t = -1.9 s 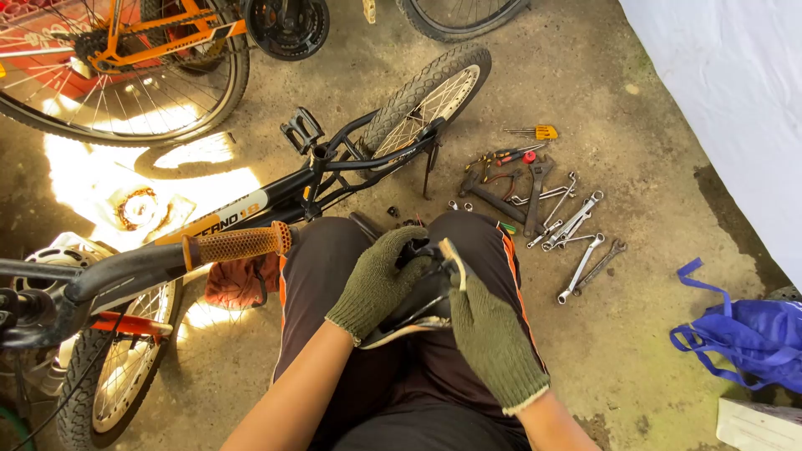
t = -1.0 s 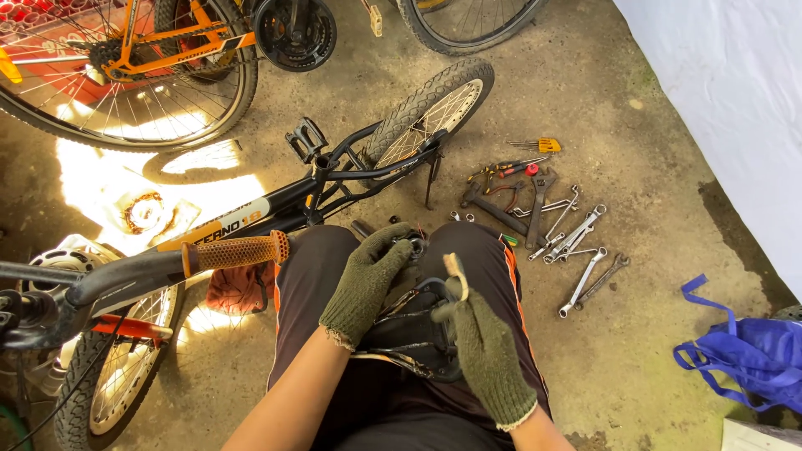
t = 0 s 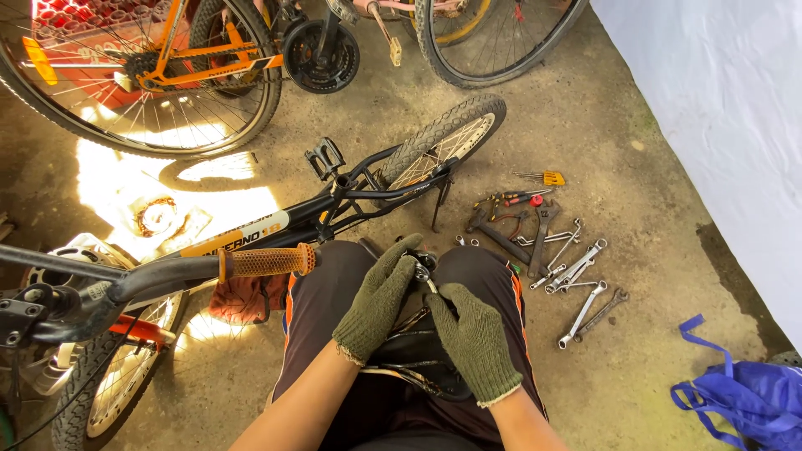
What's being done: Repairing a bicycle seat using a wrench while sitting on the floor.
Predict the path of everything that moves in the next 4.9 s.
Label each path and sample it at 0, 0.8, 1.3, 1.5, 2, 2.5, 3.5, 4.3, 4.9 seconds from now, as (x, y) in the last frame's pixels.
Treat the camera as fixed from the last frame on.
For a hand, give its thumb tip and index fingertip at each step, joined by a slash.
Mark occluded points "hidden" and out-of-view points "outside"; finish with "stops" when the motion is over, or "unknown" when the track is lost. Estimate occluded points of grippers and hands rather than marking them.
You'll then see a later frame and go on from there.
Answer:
old toothbrush: (432, 287) (414, 279) (402, 279) (404, 272) (415, 279) (422, 273) (417, 276) (428, 281) (436, 302)
black metal seat clamp: (421, 266) (406, 252) (397, 252) (403, 256) (405, 260) (405, 256) (398, 257) (407, 270) (413, 280)
left hand: (410, 264)/(419, 241) (387, 249)/(404, 231) (376, 246)/(396, 231) (383, 248)/(403, 236) (388, 253)/(402, 243) (393, 249)/(402, 241) (384, 253)/(392, 238) (395, 267)/(404, 250) (401, 279)/(410, 256)
right hand: (432, 302)/(440, 294) (421, 304)/(423, 286) (409, 308)/(412, 290) (408, 299)/(413, 281) (424, 305)/(420, 275) (437, 291)/(435, 274) (436, 295)/(432, 273) (446, 305)/(444, 282) (452, 329)/(450, 303)

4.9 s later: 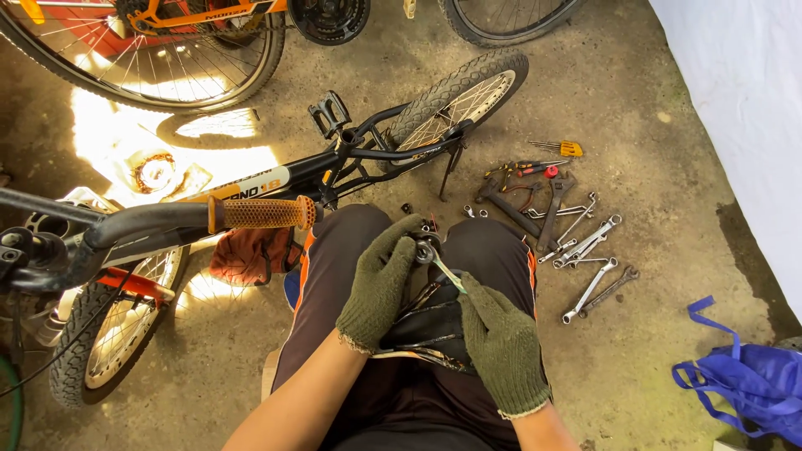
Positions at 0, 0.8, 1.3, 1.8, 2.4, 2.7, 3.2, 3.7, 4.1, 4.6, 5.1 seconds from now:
old toothbrush: (449, 273) (457, 269) (459, 271) (456, 268) (454, 269) (484, 250) (445, 266) (438, 270) (441, 275) (434, 270) (434, 266)
left hand: (412, 247)/(421, 223) (421, 252)/(432, 229) (417, 250)/(426, 228) (416, 250)/(427, 229) (422, 254)/(429, 228) (408, 246)/(413, 219) (416, 260)/(425, 216) (420, 257)/(413, 214) (424, 263)/(426, 215) (418, 252)/(429, 219) (421, 250)/(424, 219)
right hand: (465, 302)/(465, 275) (468, 297)/(472, 273) (478, 298)/(478, 271) (471, 298)/(471, 270) (467, 298)/(468, 270) (491, 285)/(493, 263) (459, 300)/(457, 282) (457, 304)/(447, 291) (459, 311)/(452, 295) (443, 303)/(449, 282) (444, 298)/(448, 279)

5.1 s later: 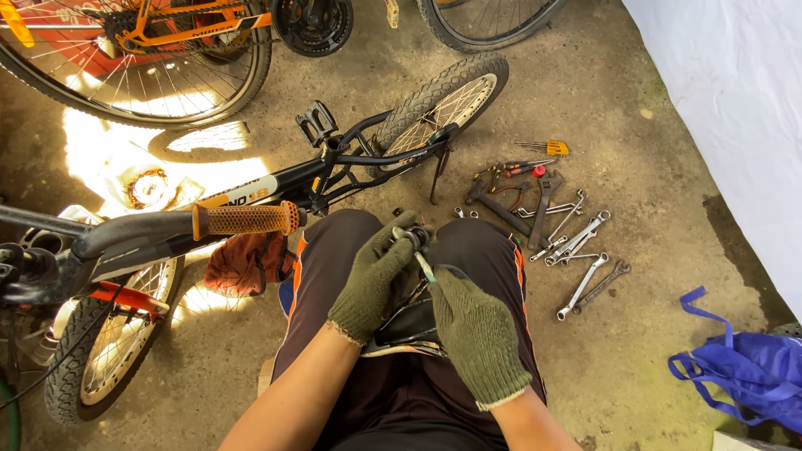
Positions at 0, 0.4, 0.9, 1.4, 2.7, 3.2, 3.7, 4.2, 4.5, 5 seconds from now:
black bicycle saddle: (409, 321) (409, 321) (409, 321) (409, 321) (413, 320) (409, 343) (405, 319) (358, 200) (351, 165) (340, 168)
old toothbrush: (422, 262) (432, 265) (420, 278) (427, 264) (419, 284) (458, 289) (439, 265) (439, 207) hidden hidden
black metal seat clamp: (414, 237) (388, 226) (394, 230) (388, 250) (373, 293) (408, 299) (386, 302) (328, 215) (303, 198) (284, 179)
left hand: (409, 247)/(413, 216) (371, 226)/(391, 212) (378, 236)/(396, 209) (375, 248)/(408, 212) (401, 293)/(389, 266) (432, 310)/(429, 305) (410, 327)/(402, 307) (363, 227)/(350, 213) (339, 206)/(325, 193) (316, 202)/(308, 183)
right hand: (433, 293)/(437, 274) (446, 301)/(449, 277) (442, 315)/(436, 296) (446, 297)/(448, 270) (427, 306)/(422, 282) (456, 318)/(458, 293) (433, 292)/(435, 276) (437, 227)/(449, 231) (434, 276)/(436, 272) (423, 281)/(422, 282)

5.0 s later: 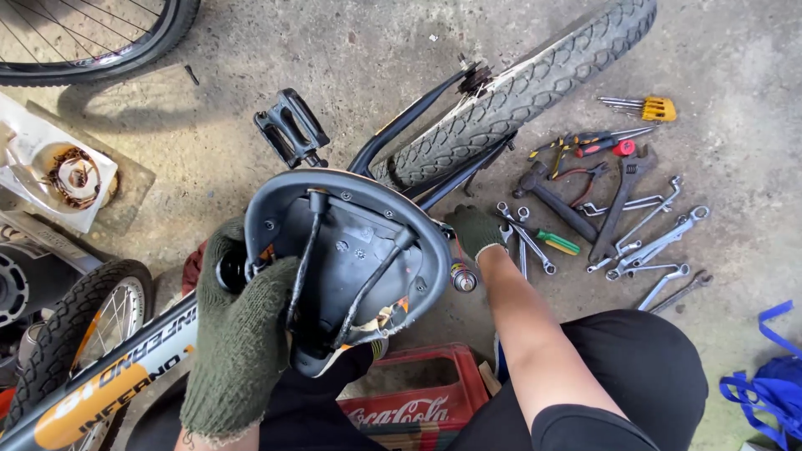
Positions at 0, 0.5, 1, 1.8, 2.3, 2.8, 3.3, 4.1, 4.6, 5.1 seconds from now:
black bicycle saddle: (347, 263) (352, 259) (355, 257) (356, 252) (346, 250) (344, 251) (358, 259) (380, 290) (372, 301) (366, 306)
old toothbrush: hidden hidden hidden hidden (437, 217) (433, 202) (435, 205) (440, 200) (438, 195) (439, 192)
black metal seat clamp: (234, 269) (244, 272) (248, 273) (253, 265) (237, 264) (237, 269) (254, 274) (292, 282) (304, 284) (310, 284)
right hand: (458, 225)/(455, 225) (441, 209)/(448, 204) (433, 209)/(440, 203) (429, 216)/(433, 215) (437, 219)/(441, 214) (449, 215)/(451, 213) (451, 217)/(449, 214) (450, 214)/(454, 208) (442, 227)/(449, 213) (445, 210)/(449, 209)

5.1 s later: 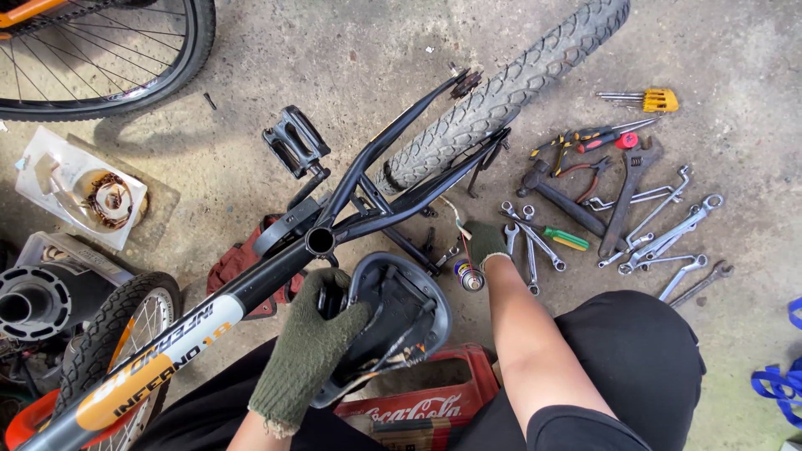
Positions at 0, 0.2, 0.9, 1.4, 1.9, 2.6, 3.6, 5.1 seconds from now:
black bicycle saddle: (382, 322) (380, 319) (393, 431) outside outside outside outside outside
old toothbrush: (457, 218) (464, 213) (521, 207) (480, 400) (583, 373) (593, 395) (536, 406) outside
black metal seat clamp: (331, 299) (323, 293) (327, 284) (383, 363) (416, 336) (437, 397) outside hidden
left hand: (362, 311)/(349, 292) (346, 303)/(343, 282) (378, 296)/(350, 271) (450, 372)/(428, 325) (473, 362)/(453, 311) (476, 432)/(476, 377) outside outside/(496, 423)
right hand: (464, 235)/(468, 234) (465, 233)/(471, 228) (529, 270)/(539, 220) (491, 449)/(500, 396) (583, 411)/(617, 397) (569, 443)/(583, 410) outside/(510, 444) outside

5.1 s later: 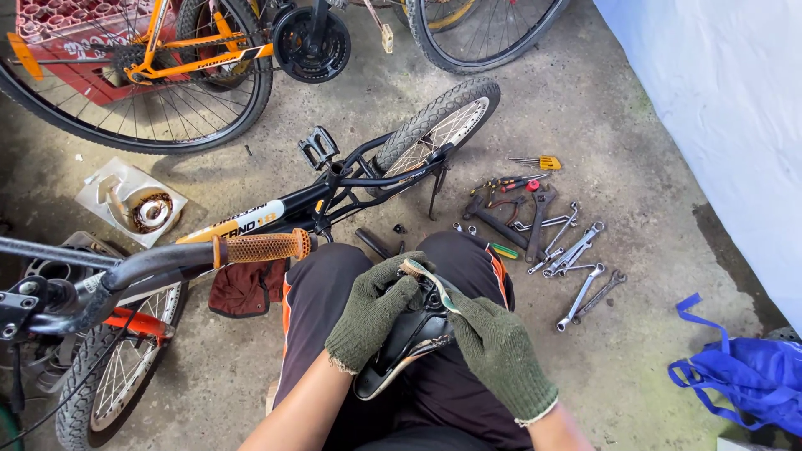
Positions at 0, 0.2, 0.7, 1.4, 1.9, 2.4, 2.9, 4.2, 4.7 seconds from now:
old toothbrush: (440, 289) (442, 291) (448, 312) (401, 347) (415, 336) (441, 261) (433, 277) (428, 283) (437, 277)
black metal seat clamp: hidden hidden hidden (388, 250) (407, 245) (412, 250) hidden hidden hidden
left hand: (413, 287)/(423, 262) (418, 287)/(426, 260) (416, 284)/(423, 256) (385, 262)/(390, 238) (405, 256)/(416, 233) (422, 262)/(431, 240) (419, 265)/(433, 249) (410, 259)/(427, 247) (409, 260)/(424, 247)
right hand: (452, 322)/(446, 291) (452, 326)/(449, 299) (448, 354)/(447, 327) (415, 360)/(416, 342) (429, 350)/(426, 326) (445, 299)/(443, 270) (440, 321)/(440, 293) (433, 325)/(434, 301) (440, 318)/(443, 288)

